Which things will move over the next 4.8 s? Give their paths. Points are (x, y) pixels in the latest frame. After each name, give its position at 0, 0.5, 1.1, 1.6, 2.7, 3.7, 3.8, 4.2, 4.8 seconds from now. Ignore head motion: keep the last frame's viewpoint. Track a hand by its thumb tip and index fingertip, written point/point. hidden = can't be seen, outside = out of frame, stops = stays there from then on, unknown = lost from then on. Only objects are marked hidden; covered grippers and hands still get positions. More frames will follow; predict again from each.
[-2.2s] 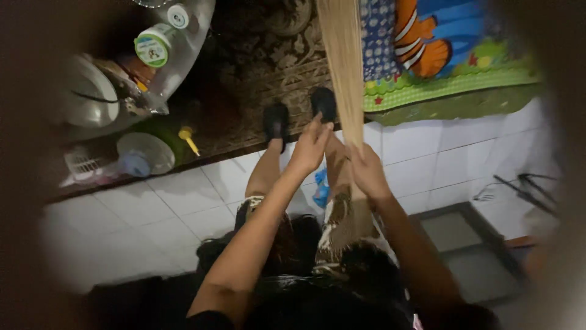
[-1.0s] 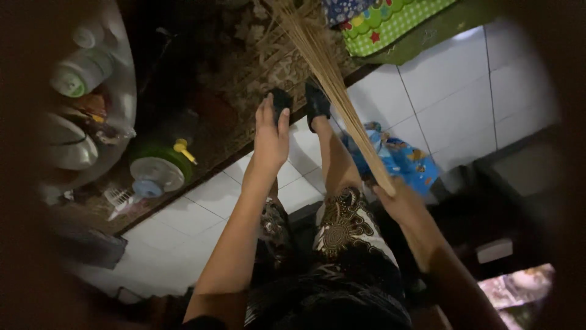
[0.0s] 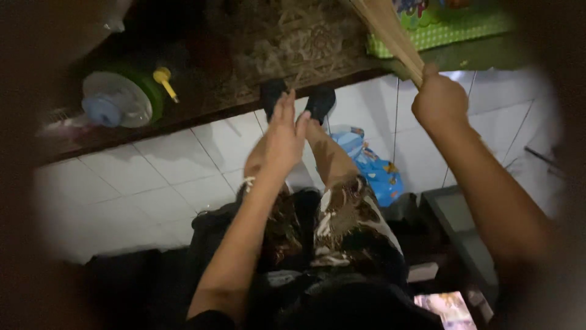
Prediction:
straw stick broom: (396, 39) (362, 73) (391, 86) (408, 152) (396, 89) (449, 33) (426, 81) (454, 70) (431, 78)
left hand: (306, 112)/(289, 90) (298, 129)/(282, 108) (345, 141)/(328, 129) (365, 156)/(347, 146) (396, 143)/(372, 139) (413, 138)/(385, 132) stops
right hand: (421, 103)/(426, 91) (425, 162)/(430, 142) (488, 139)/(482, 123) (485, 168)/(480, 156) (474, 108)/(464, 99) (511, 89)/(511, 72) (516, 115)/(512, 105) (522, 128)/(528, 116) (523, 135)/(526, 116)

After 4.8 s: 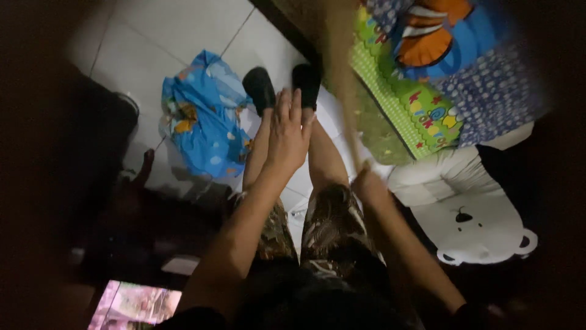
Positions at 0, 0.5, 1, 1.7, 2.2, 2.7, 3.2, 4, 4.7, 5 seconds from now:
straw stick broom: (344, 92) (418, 33) (417, 42) (366, 45) (383, 34) (386, 25) (337, 49) (351, 22) (347, 16) (296, 42)
left hand: (313, 116)/(296, 90) (351, 102)/(336, 69) (359, 91)/(346, 55) (358, 94)/(345, 62) (343, 86)/(327, 55) (318, 82)/(299, 51) (296, 74)/(272, 45) (281, 73)/(256, 50) (276, 77)/(252, 55) (272, 81)/(248, 59)
right hand: (359, 183)/(368, 172) (390, 115)/(401, 104) (384, 124)/(398, 116) (364, 129)/(377, 112) (356, 100)/(366, 95) (368, 101)/(386, 88) (358, 142)/(365, 125) (360, 109)/(373, 88) (346, 100)/(357, 85) (333, 117)/(338, 99)

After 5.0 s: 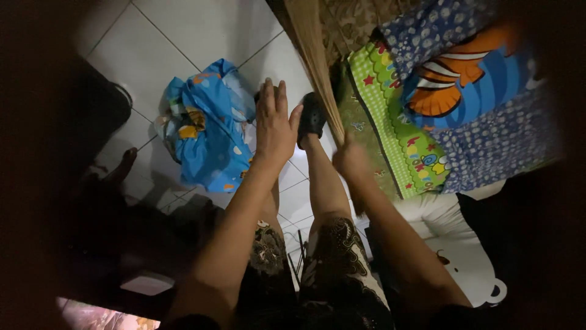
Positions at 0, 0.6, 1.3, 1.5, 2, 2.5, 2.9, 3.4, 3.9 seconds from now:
straw stick broom: (319, 73) (303, 81) (287, 101) (332, 105) (289, 147) (298, 128) (347, 107) (368, 111) (359, 123)
left hand: (300, 108)/(281, 82) (294, 107)/(274, 82) (285, 109)/(265, 85) (286, 107)/(264, 83) (288, 111)/(268, 85) (292, 115)/(273, 89) (297, 114)/(277, 88) (291, 113)/(271, 87) (287, 112)/(268, 88)
right hand: (342, 151)/(349, 133) (329, 157)/(336, 145) (327, 178)/(333, 172) (340, 187)/(352, 170) (313, 208)/(317, 206) (321, 209)/(331, 195) (328, 185)/(333, 186) (334, 205)/(350, 196) (329, 214)/(339, 206)

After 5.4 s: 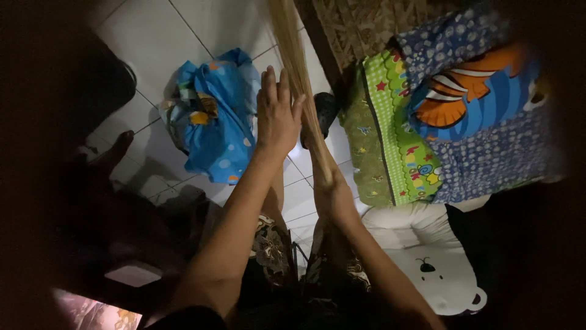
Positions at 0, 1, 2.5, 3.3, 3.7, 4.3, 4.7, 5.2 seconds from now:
straw stick broom: (304, 101) (318, 50) (389, 113) (472, 113) (366, 114) (363, 107) (403, 113) (358, 127)
left hand: (303, 98)/(283, 71) (291, 85)/(266, 62) (354, 101)/(344, 69) (392, 118)/(388, 85) (392, 117)/(386, 84) (365, 118)/(357, 89) (348, 121)/(339, 92) (340, 119)/(327, 91)
right hand: (323, 185)/(324, 169) (345, 119)/(349, 110) (387, 198)/(402, 183) (432, 168)/(446, 162) (377, 194)/(385, 179) (362, 189)/(374, 174) (371, 184)/(387, 175) (350, 217)/(366, 203)

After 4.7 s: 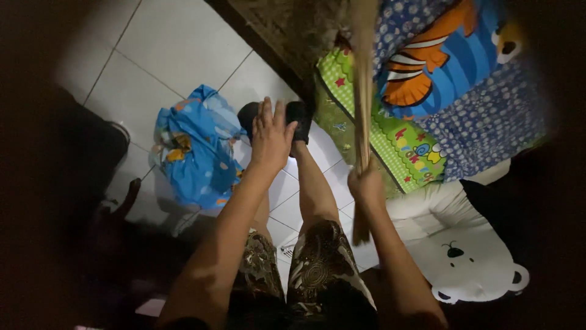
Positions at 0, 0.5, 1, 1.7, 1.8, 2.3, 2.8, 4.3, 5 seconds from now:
straw stick broom: (363, 101) (319, 126) (286, 152) (284, 125) (295, 115) (310, 142) (387, 127) outside (340, 5)
left hand: (295, 124)/(278, 100) (285, 125)/(266, 102) (282, 123)/(263, 101) (263, 123)/(241, 102) (262, 122)/(240, 104) (280, 139)/(257, 111) (345, 160)/(330, 110) (337, 9)/outside (309, 16)/outside
right hand: (349, 177)/(365, 164) (332, 215)/(348, 197) (314, 231)/(326, 215) (303, 209)/(314, 199) (301, 193)/(313, 172) (315, 226)/(325, 203) (365, 185)/(354, 180) (367, 33)/(355, 50) (315, 23)/(322, 35)

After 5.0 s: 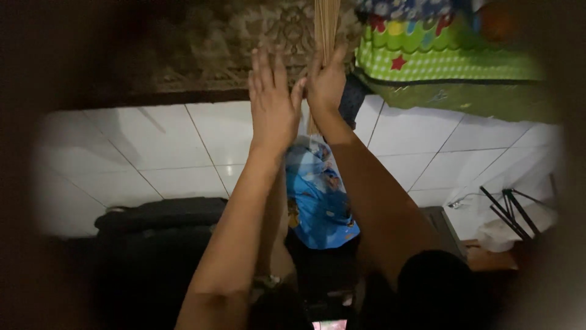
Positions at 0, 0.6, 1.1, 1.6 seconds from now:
straw stick broom: (326, 23) (328, 3) outside outside
left hand: (301, 80)/(277, 47) (310, 65)/(289, 35) (316, 86)/(289, 32) unknown
right hand: (318, 48)/(337, 42) (320, 37)/(324, 35) (359, 66)/(382, 39) outside

